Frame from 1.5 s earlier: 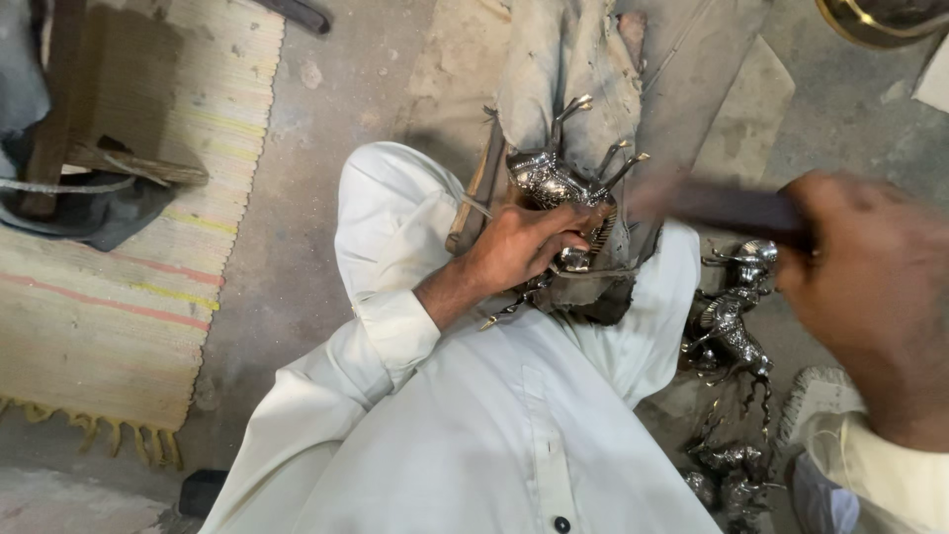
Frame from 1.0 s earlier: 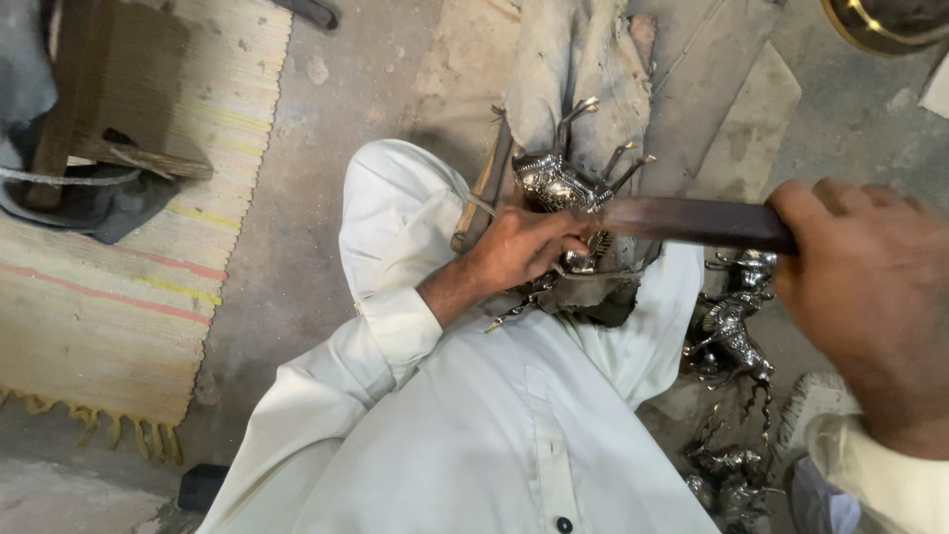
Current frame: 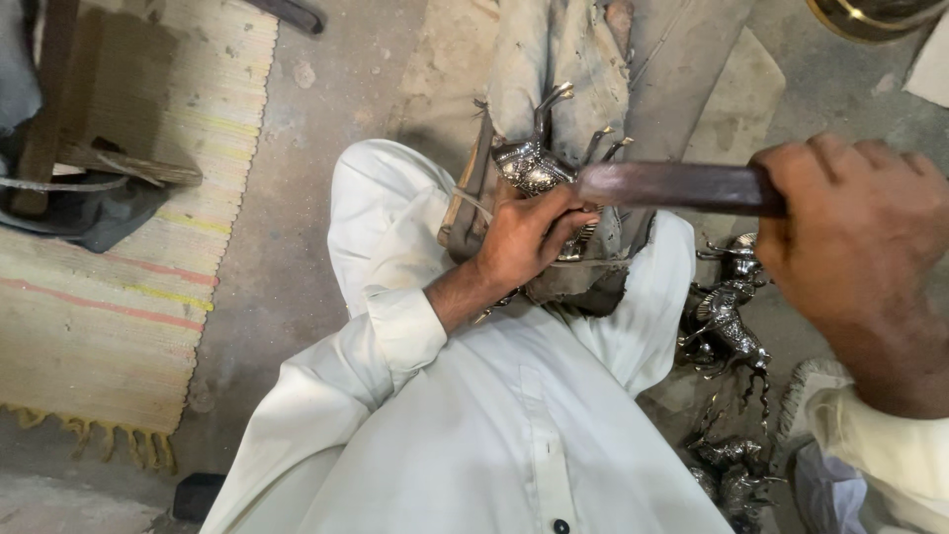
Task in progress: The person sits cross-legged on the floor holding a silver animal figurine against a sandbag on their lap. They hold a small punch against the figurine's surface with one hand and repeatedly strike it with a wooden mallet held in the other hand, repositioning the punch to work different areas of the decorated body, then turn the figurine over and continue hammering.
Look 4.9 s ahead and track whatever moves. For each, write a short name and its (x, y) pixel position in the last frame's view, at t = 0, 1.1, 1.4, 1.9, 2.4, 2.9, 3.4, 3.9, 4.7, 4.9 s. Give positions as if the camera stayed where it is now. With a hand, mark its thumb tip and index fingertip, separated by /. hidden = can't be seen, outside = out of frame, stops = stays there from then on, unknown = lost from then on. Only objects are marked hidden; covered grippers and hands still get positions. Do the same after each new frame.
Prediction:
dark wooden mallet stick: (727, 190) (751, 207) (642, 252) (609, 230) (621, 239) (692, 174) (635, 118) (633, 130) (698, 197) (692, 229)
small metal punch: (578, 196) (525, 166) (470, 233) (517, 294) (487, 208) (501, 81) (522, 74) (516, 69) (466, 115) (458, 142)
silver antelope figurine: (543, 175) (547, 184) (547, 184) (547, 184) (547, 184) (547, 184) (548, 179) (546, 179) (540, 195) (540, 195)
beige cord strap: (572, 264) (572, 264) (572, 264) (534, 246) (528, 246) (561, 141) (547, 125) (550, 120) (546, 126) (528, 119)
left hand: (590, 218)/(580, 204) (551, 203)/(540, 183) (485, 234)/(498, 227) (514, 304)/(512, 296) (503, 253)/(499, 200) (541, 103)/(531, 75) (557, 87)/(541, 75) (554, 80)/(533, 72) (481, 124)/(494, 106) (469, 164)/(465, 137)
right hand: (777, 215)/(782, 182) (749, 241)/(771, 211) (601, 274)/(626, 251) (573, 241)/(603, 231) (587, 258)/(625, 241) (628, 176)/(649, 190) (568, 114)/(594, 113) (567, 109)/(599, 107) (653, 193)/(659, 199) (665, 231)/(663, 217)

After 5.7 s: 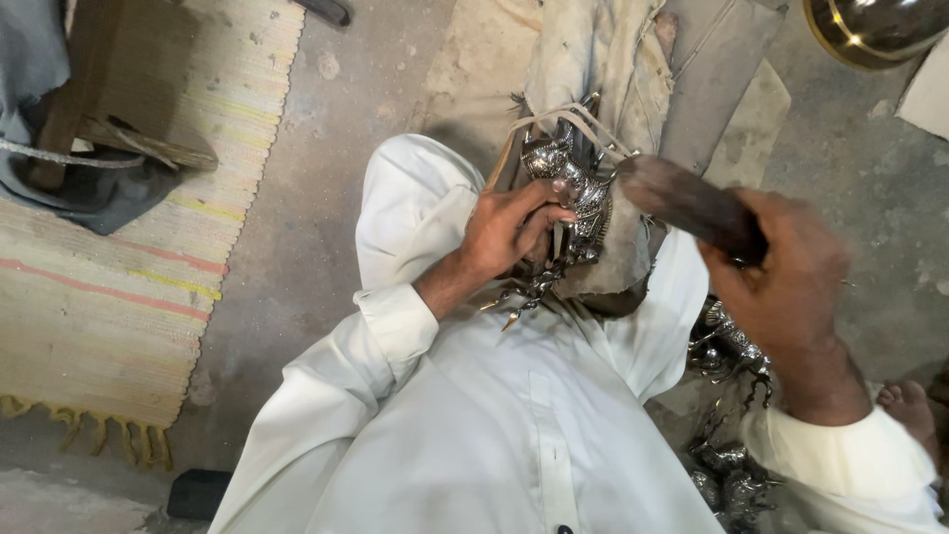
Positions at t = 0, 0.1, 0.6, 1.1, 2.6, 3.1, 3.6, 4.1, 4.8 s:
dark wooden mallet stick: (727, 223) (724, 219) (715, 211) (719, 222) (718, 199) (729, 202) (729, 194) (726, 193) (770, 176)
small metal punch: (560, 196) (563, 203) (558, 196) (563, 203) (575, 208) (577, 213) (582, 213) (586, 214) (592, 214)
left hand: (558, 201)/(567, 186) (553, 201)/(568, 189) (552, 201)/(563, 189) (555, 211)/(569, 190) (560, 226)/(586, 206) (566, 225)/(593, 202) (572, 228)/(597, 205) (575, 238)/(593, 210) (583, 240)/(597, 213)
right hand: (704, 234)/(731, 193) (726, 218)/(726, 181) (773, 232)/(761, 186) (768, 232)/(759, 196) (766, 221)/(755, 168) (787, 229)/(769, 176) (781, 220)/(773, 180) (779, 220)/(767, 183) (759, 205)/(780, 172)

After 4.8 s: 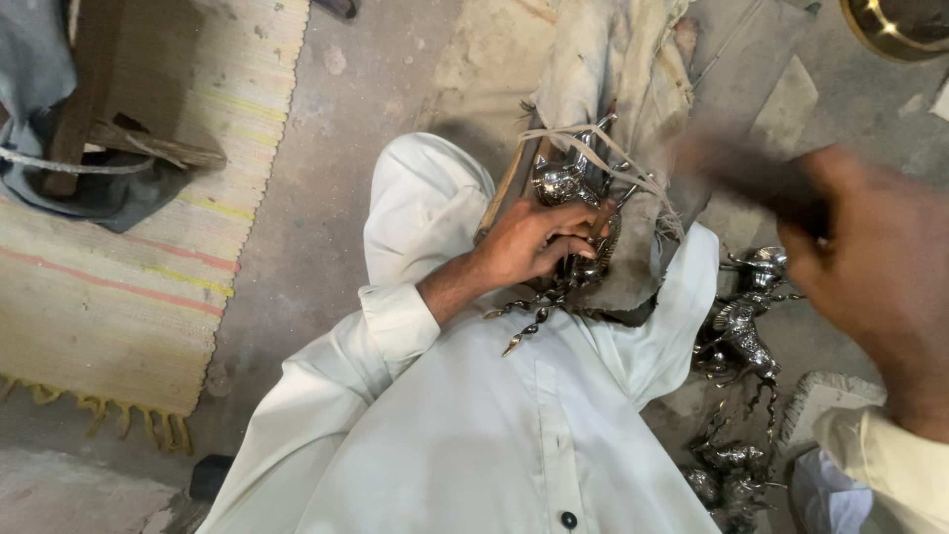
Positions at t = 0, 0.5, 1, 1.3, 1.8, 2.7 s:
dark wooden mallet stick: (786, 190) (793, 177) (791, 193) (769, 235) (757, 234) (724, 203)
small metal punch: (601, 220) (601, 221) (604, 218) (549, 188) (555, 200) (549, 199)
silver antelope figurine: (572, 193) (573, 193) (573, 192) (586, 208) (576, 198) (579, 213)
left hand: (590, 245)/(605, 220) (593, 252)/(601, 224) (596, 251)/(606, 214) (577, 216)/(573, 188) (575, 212)/(577, 182) (582, 210)/(559, 199)
right hand: (772, 219)/(796, 186) (775, 226)/(782, 188) (786, 229)/(797, 192) (761, 264)/(765, 222) (736, 247)/(745, 210) (774, 222)/(769, 196)

